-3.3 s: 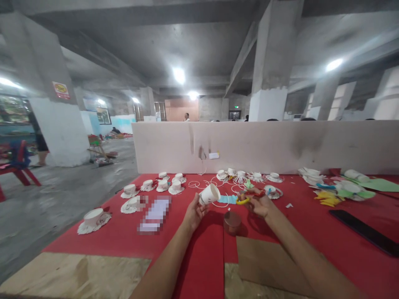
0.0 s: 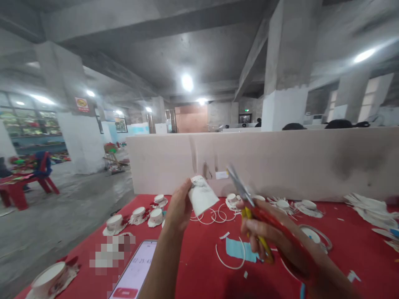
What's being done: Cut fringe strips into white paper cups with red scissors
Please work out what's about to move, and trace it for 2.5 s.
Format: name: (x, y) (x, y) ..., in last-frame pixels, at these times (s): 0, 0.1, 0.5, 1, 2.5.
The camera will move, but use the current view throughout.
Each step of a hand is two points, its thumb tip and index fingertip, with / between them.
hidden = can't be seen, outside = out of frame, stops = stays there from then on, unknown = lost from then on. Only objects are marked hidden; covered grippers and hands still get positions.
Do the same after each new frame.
white paper cup: (202, 195) (196, 193) (187, 190) (200, 195) (197, 192)
red and yellow scissors: (259, 220) (254, 224) (234, 243) (232, 244) hidden
left hand: (191, 179)/(200, 177) (184, 177)/(193, 176) (169, 175)/(182, 173) (182, 177)/(193, 173) (185, 179)/(198, 175)

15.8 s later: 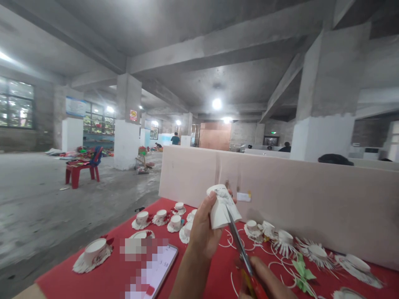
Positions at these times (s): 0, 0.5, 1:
white paper cup: (223, 206) (235, 227) (238, 237)
left hand: (215, 193)/(225, 191) (228, 214)/(238, 210) (234, 227)/(240, 224)

